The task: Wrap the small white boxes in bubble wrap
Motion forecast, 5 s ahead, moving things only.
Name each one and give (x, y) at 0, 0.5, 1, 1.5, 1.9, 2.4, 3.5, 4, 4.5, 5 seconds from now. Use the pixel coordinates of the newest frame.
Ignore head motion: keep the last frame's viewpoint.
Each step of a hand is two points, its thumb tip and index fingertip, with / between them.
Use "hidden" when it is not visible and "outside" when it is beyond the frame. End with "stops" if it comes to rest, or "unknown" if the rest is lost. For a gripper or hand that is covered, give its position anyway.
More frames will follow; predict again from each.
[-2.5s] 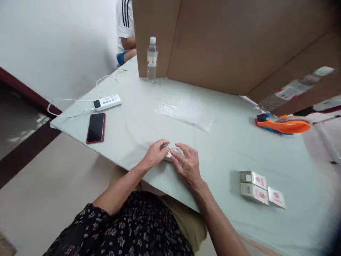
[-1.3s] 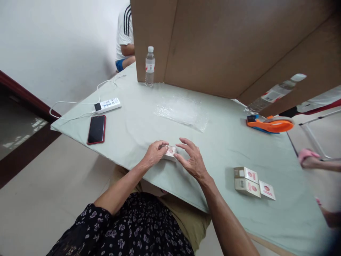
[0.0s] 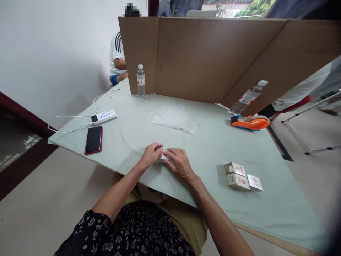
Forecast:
small white box in bubble wrap: (163, 156) (165, 156) (165, 155) (191, 151) (231, 135) (224, 134) (228, 132) stops
clear bubble wrap sheet: (172, 120) (172, 120) (172, 120) (172, 120) (172, 120) (172, 120) (172, 120) (172, 120) (170, 117) (169, 107)
left hand: (161, 149)/(164, 147) (162, 151)/(164, 147) (161, 152)/(164, 148) (174, 150)/(175, 144) (172, 156)/(173, 151) (172, 155)/(173, 150) (172, 155)/(175, 150) (173, 155)/(175, 150) (173, 155)/(175, 151) (173, 153)/(174, 147)
right hand: (164, 160)/(162, 153) (165, 161)/(163, 149) (165, 159)/(162, 151) (193, 155)/(193, 147) (229, 138)/(231, 131) (223, 135)/(225, 126) (223, 124)/(223, 121) (183, 128)/(181, 127) (180, 122)/(178, 125) (183, 103)/(181, 105)

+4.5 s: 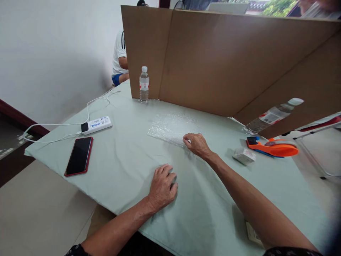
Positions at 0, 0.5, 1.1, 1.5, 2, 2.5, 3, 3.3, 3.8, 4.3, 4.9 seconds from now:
clear bubble wrap sheet: (174, 131) (174, 121) (167, 183) (162, 195) (165, 212) (174, 210) (170, 201) (165, 196) (167, 193) stops
small white box with red logo: (257, 216) (257, 216) (257, 216) (257, 216) (257, 216) (257, 216) (257, 216) (257, 216) (262, 221) (192, 204) (169, 197)
left hand: (174, 184)/(177, 179) (175, 182)/(177, 173) (154, 184)/(151, 171) (148, 194)/(148, 174) (155, 205)/(166, 175) (164, 191)/(176, 167) (158, 187)/(154, 170) (151, 183)/(146, 163) (146, 187)/(143, 168) (145, 189)/(145, 172) (143, 190)/(147, 176)
right hand: (185, 140)/(183, 142) (192, 119)/(189, 121) (157, 220)/(151, 222) (177, 226)/(176, 219) (194, 205)/(189, 191) (206, 214)/(197, 200) (194, 208)/(197, 192) (209, 228)/(209, 211) (255, 217)/(268, 211) (193, 209)/(196, 187) (167, 207)/(166, 184)

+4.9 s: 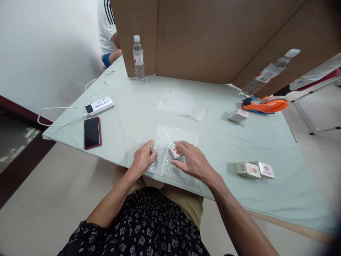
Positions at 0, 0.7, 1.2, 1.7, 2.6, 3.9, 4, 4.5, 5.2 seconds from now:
clear bubble wrap sheet: (174, 153) (174, 153) (174, 153) (174, 153) (174, 148) (177, 144) (176, 144) (175, 143) (173, 143)
left hand: (154, 152)/(155, 142) (152, 152)/(154, 141) (152, 153)/(154, 142) (160, 178)/(165, 171) (169, 164)/(170, 165) (174, 150)/(175, 152) (174, 150)/(175, 152) (174, 150)/(174, 151) (156, 153)/(149, 146)
right hand: (174, 159)/(172, 144) (177, 156)/(172, 146) (177, 159)/(173, 149) (182, 174)/(178, 166) (178, 157)/(176, 150) (184, 151)/(183, 153) (183, 150)/(182, 151) (184, 162)/(178, 156) (179, 154)/(174, 152)

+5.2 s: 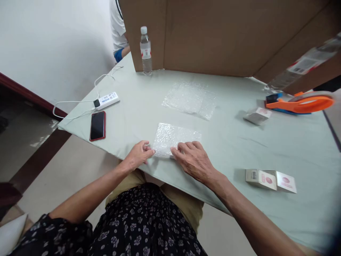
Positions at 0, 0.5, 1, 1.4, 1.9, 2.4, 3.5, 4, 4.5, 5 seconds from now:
clear bubble wrap sheet: (176, 142) (180, 142) (182, 142) (183, 142) (186, 140) (187, 145) (186, 145) (184, 142) (182, 141) (181, 142)
small white box with red logo: (174, 152) (175, 153) (175, 154) (175, 154) (177, 153) (180, 153) stops
left hand: (156, 150)/(150, 142) (165, 148)/(160, 148) (169, 147)/(166, 146) (170, 146)/(168, 146) (171, 151)/(176, 150) (177, 152)/(178, 153) (176, 153)/(178, 153) (178, 153)/(178, 154) (178, 153)/(180, 154) (175, 154)/(184, 145)
right hand: (178, 153)/(174, 150) (176, 154)/(175, 153) (175, 154)/(175, 153) (175, 154)/(176, 153) (179, 157)/(178, 156) (202, 159)/(200, 157) (190, 156)/(202, 147) (188, 150)/(197, 141) (184, 149)/(192, 140) (186, 155)/(185, 142)

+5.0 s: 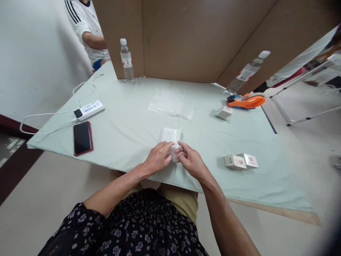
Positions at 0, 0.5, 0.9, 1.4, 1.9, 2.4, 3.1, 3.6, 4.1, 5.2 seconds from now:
clear bubble wrap sheet: (172, 142) (170, 139) (171, 139) (172, 144) (172, 146) (173, 145) (172, 145) (174, 147) (173, 148) (173, 154)
right hand: (178, 153)/(174, 141) (176, 152)/(172, 136) (176, 153)/(170, 135) (182, 149)/(182, 134) (178, 137)/(167, 131) (180, 135)/(181, 130) (170, 135)/(173, 137) (173, 137)/(175, 141) (173, 145)/(172, 144) (175, 153)/(170, 150)

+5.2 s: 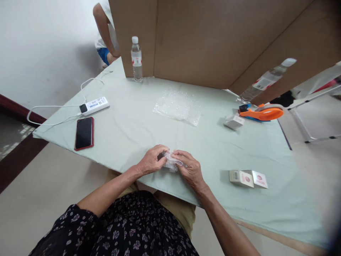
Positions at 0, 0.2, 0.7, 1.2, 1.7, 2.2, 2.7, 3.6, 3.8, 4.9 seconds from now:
clear bubble wrap sheet: (172, 161) (171, 160) (171, 159) (170, 160) (171, 156) (168, 168) (169, 175) (168, 173) (170, 175) (171, 170)
small white box with red logo: (172, 164) (171, 164) (171, 163) (171, 163) (171, 158) (169, 172) (169, 178) (168, 177) (170, 178) (171, 171)
left hand: (165, 158)/(170, 153) (163, 165)/(166, 152) (168, 167)/(172, 163) (168, 163)/(169, 164) (167, 163)/(171, 148) (172, 168)/(166, 162) (173, 174)/(169, 167) (173, 175)/(171, 165) (175, 175)/(170, 168) (169, 179)/(173, 165)
right hand: (175, 159)/(169, 156) (175, 159)/(170, 156) (174, 159)/(170, 156) (171, 171)/(168, 158) (173, 162)/(171, 154) (173, 164)/(168, 164) (175, 168)/(174, 166) (174, 171)/(169, 169) (174, 170)/(170, 169) (171, 175)/(177, 158)

